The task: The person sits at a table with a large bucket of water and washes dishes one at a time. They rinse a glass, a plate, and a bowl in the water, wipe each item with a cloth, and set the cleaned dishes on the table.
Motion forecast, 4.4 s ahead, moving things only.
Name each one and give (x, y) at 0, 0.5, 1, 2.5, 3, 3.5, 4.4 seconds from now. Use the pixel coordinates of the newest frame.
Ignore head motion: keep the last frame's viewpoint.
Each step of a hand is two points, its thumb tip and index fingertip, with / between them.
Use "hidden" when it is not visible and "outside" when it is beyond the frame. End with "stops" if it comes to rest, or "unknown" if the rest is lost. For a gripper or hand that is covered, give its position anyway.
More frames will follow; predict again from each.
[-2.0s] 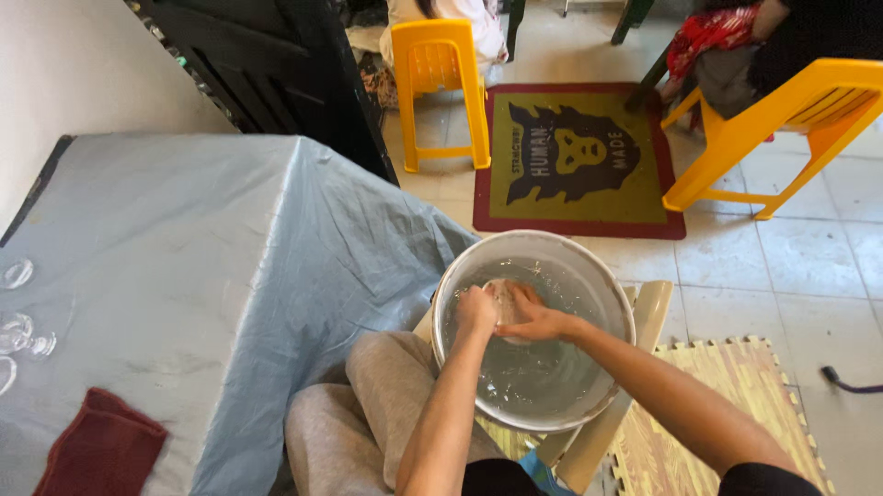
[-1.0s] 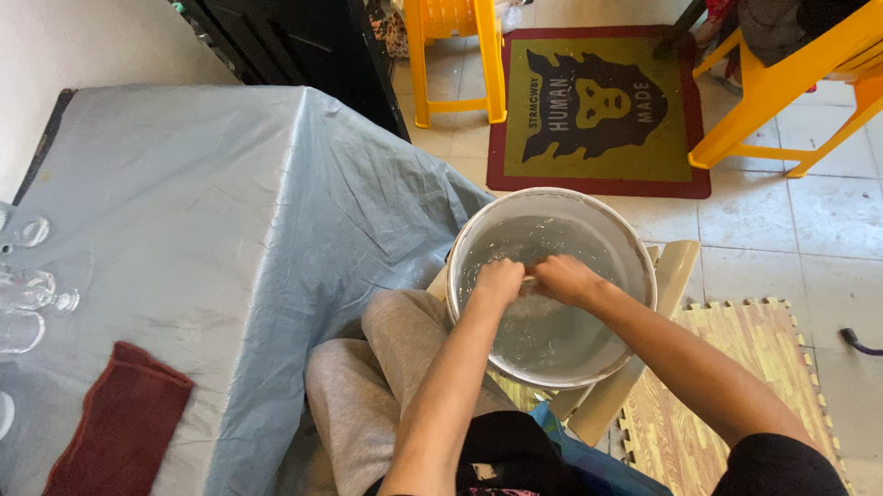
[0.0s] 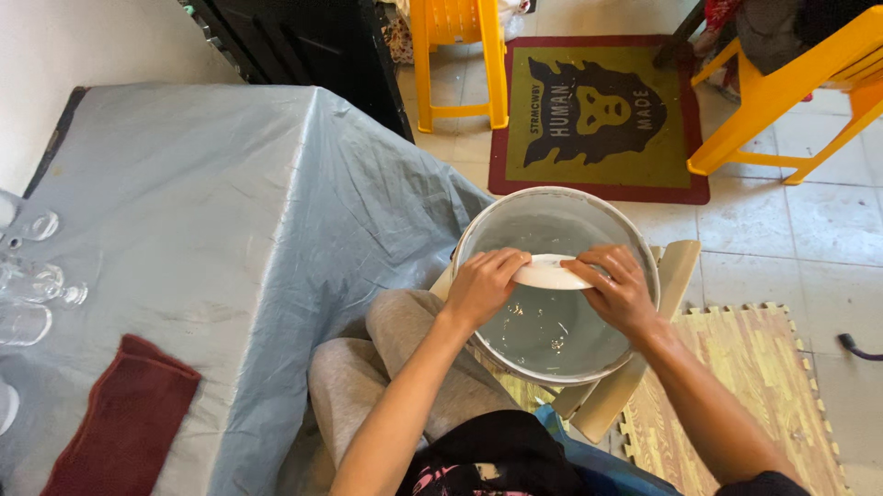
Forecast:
white saucer with colorful pattern: (552, 271) (553, 265) (559, 256) (602, 234) (592, 244) (589, 245) (604, 231)
maroon cloth: (121, 420) (121, 420) (121, 420) (121, 420) (121, 420) (121, 420) (101, 443)
left hand: (515, 274)/(526, 258) (512, 271)/(522, 246) (515, 272)/(522, 239) (500, 274)/(506, 272) (507, 283)/(517, 283) (495, 292)/(524, 280) (183, 362)/(168, 371)
right hand: (576, 279)/(566, 261) (576, 274)/(568, 260) (581, 264)/(569, 254) (614, 247)/(607, 228) (601, 255)/(588, 239) (600, 261)/(583, 241) (618, 238)/(609, 226)

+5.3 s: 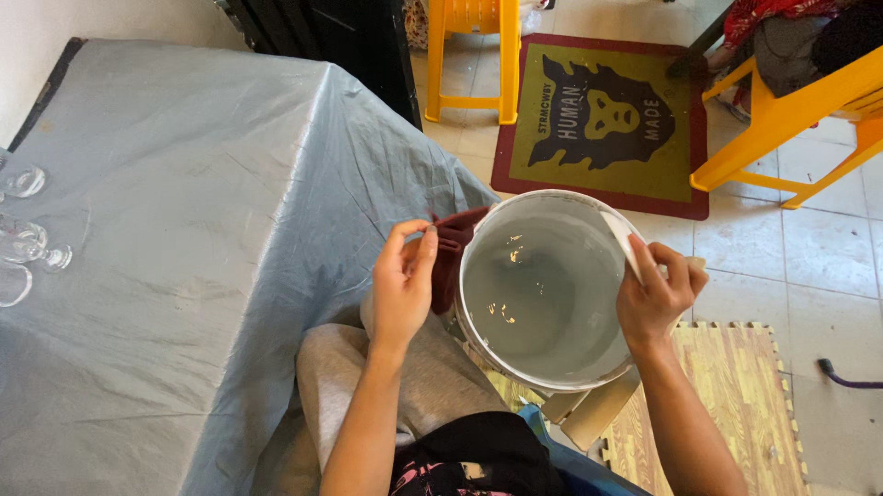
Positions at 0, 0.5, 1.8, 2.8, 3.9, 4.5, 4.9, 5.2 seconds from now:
white saucer with colorful pattern: (622, 244) (600, 258) hidden (494, 256) (490, 277) (502, 267) (499, 279) (493, 278)
maroon cloth: (448, 251) (508, 252) (534, 253) (517, 258) (508, 294) (526, 274) (506, 293) (512, 290)
left hand: (434, 237)/(433, 231) (526, 259)/(526, 244) (508, 256)/(509, 226) (425, 266)/(480, 222) (460, 313)/(459, 241) (427, 296)/(480, 255) (432, 312)/(478, 268) (485, 318)/(491, 275)
right hand: (634, 253)/(633, 238) (635, 249)/(627, 242) (581, 245)/(597, 201) (472, 346)/(504, 250) (526, 282)/(527, 251) (544, 253)/(545, 228) (536, 253)/(539, 233) (541, 242)/(539, 247)

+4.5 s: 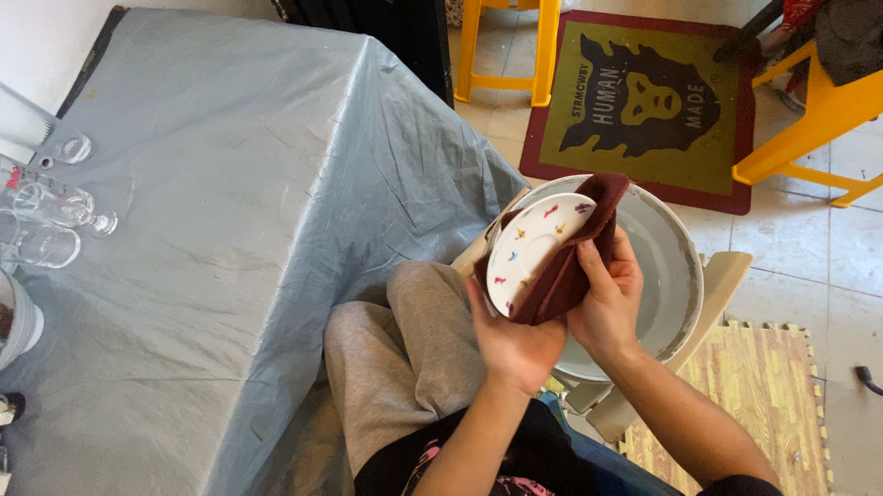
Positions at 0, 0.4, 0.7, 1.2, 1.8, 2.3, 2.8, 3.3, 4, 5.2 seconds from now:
white saucer with colorful pattern: (541, 254) (536, 266) (531, 264) (516, 252) (388, 248) (434, 298) (430, 309) (438, 323) (463, 318) (452, 272)
maroon cloth: (568, 262) (546, 281) (553, 278) (553, 263) (464, 249) (460, 275) (447, 316) (450, 312) (458, 309) (448, 300)
left hand: (462, 280)/(517, 240) (466, 296)/(513, 254) (521, 305)/(528, 261) (495, 278)/(498, 249) (365, 271)/(385, 244) (400, 313)/(417, 313) (412, 313)/(423, 296) (370, 314)/(418, 276) (449, 316)/(443, 275) (406, 277)/(417, 265)
right hand: (587, 242)/(589, 215) (578, 241)/(582, 220) (584, 230)/(580, 235) (588, 225)/(583, 208) (566, 127)/(554, 129) (511, 151)/(461, 164) (474, 288)/(472, 236) (468, 323)/(458, 296) (468, 303)/(469, 279) (473, 288)/(463, 285)

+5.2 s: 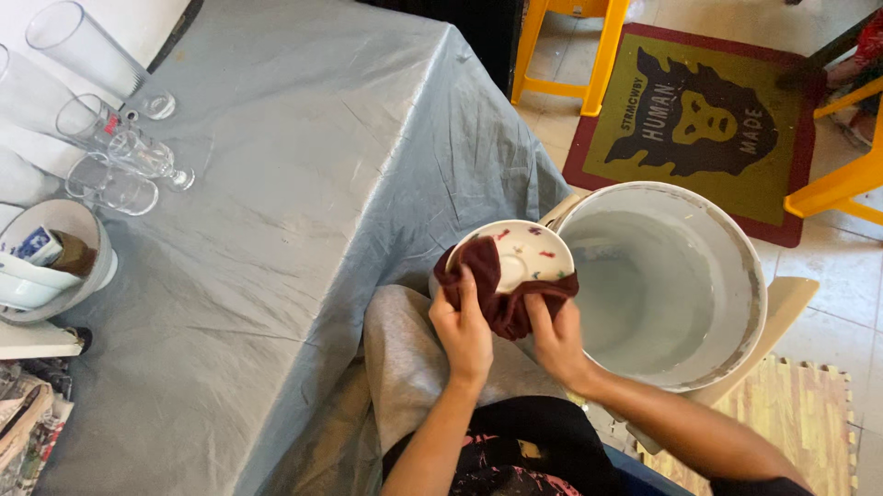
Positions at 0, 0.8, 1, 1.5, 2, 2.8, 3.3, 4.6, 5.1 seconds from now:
white saucer with colorful pattern: (512, 269) (508, 259) (527, 259) (528, 263) (505, 258) (517, 251) (515, 240) (492, 246) (501, 271)
maroon cloth: (505, 296) (509, 291) (532, 280) (538, 275) (516, 287) (528, 281) (525, 282) (513, 274) (523, 273)
left hand: (469, 268)/(478, 258) (490, 272)/(496, 261) (504, 285)/(509, 275) (510, 292)/(519, 273) (481, 277)/(490, 258) (495, 274)/(498, 263) (499, 270)/(502, 254) (484, 277)/(488, 264) (501, 321)/(505, 291)
right hand: (530, 288)/(519, 284) (534, 287)/(534, 266) (528, 279)/(548, 246) (535, 252)/(548, 231) (537, 258)/(535, 240) (549, 251)/(540, 258) (547, 254)/(539, 250) (506, 272)/(521, 241) (496, 265)/(531, 211)

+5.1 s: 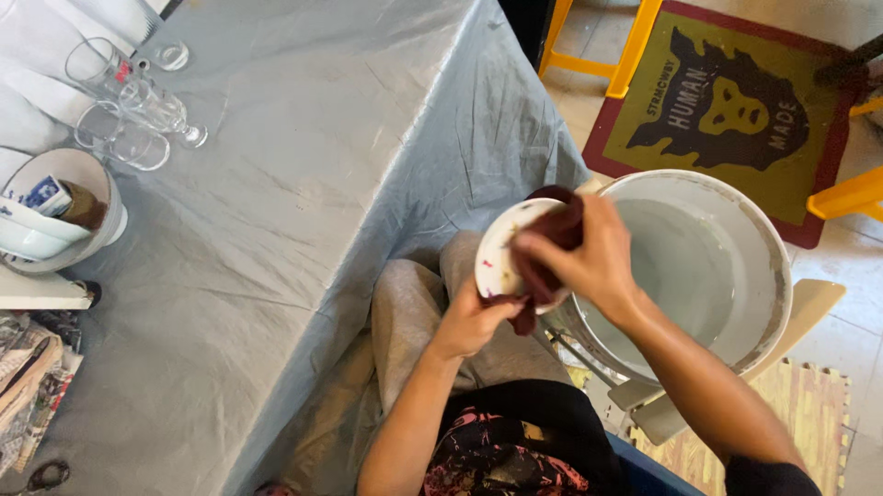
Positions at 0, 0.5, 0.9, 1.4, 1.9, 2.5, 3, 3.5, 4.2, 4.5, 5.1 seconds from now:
white saucer with colorful pattern: (521, 256) (494, 257) (451, 262) (413, 252) (299, 117) (220, 79) stops
maroon cloth: (542, 259) (534, 266) (446, 294) (398, 285) (346, 259) (339, 254) (471, 271) (648, 244) (752, 243) (765, 257) (656, 271)
left hand: (515, 307)/(521, 277) (483, 300)/(485, 257) (434, 272)/(429, 254) (381, 283)/(386, 263) (323, 270)/(335, 248) (336, 254)/(334, 233) (458, 232)/(477, 251) (551, 277)/(569, 233) (703, 302)/(717, 262) (695, 275)/(716, 226) (624, 280)/(632, 221)
right hand: (516, 250)/(557, 196) (519, 259)/(529, 229) (521, 193)/(510, 194) (461, 224)/(459, 224) (346, 104)/(353, 123) (268, 79)/(277, 85) (509, 301)/(477, 242) (752, 223)/(748, 204) (872, 231)/(854, 195) (842, 274)/(836, 236) (668, 299)/(670, 271)

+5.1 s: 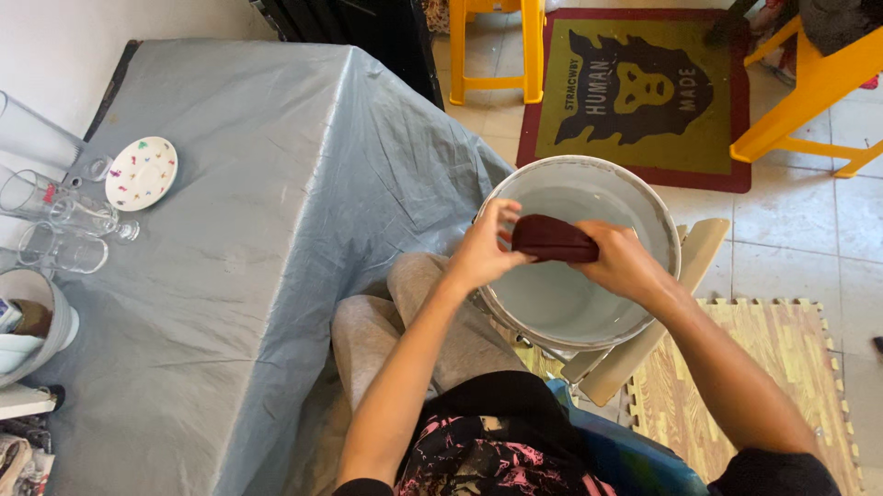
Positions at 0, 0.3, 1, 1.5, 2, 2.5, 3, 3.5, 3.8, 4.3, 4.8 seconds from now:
maroon cloth: (555, 240) (560, 241) (606, 253) (582, 231) (577, 215) (579, 216) (581, 217) (583, 218) (582, 214) (578, 218) (594, 167)
left hand: (531, 255)/(520, 202) (549, 249)/(550, 216) (560, 264)/(606, 242) (571, 220)/(569, 217) (557, 225)/(571, 195) (594, 274)/(620, 258) (574, 229)/(566, 225) (561, 219)/(569, 208) (557, 223)/(560, 223) (552, 231)/(558, 228) (578, 185)/(583, 146)
right hand: (571, 262)/(568, 237) (571, 266)/(560, 210) (583, 266)/(575, 242) (578, 255)/(583, 240) (584, 232)/(590, 219) (598, 305)/(598, 311) (570, 273)/(594, 263) (577, 233)/(591, 225) (584, 225)/(593, 221) (585, 227)/(595, 214) (598, 196)/(603, 171)

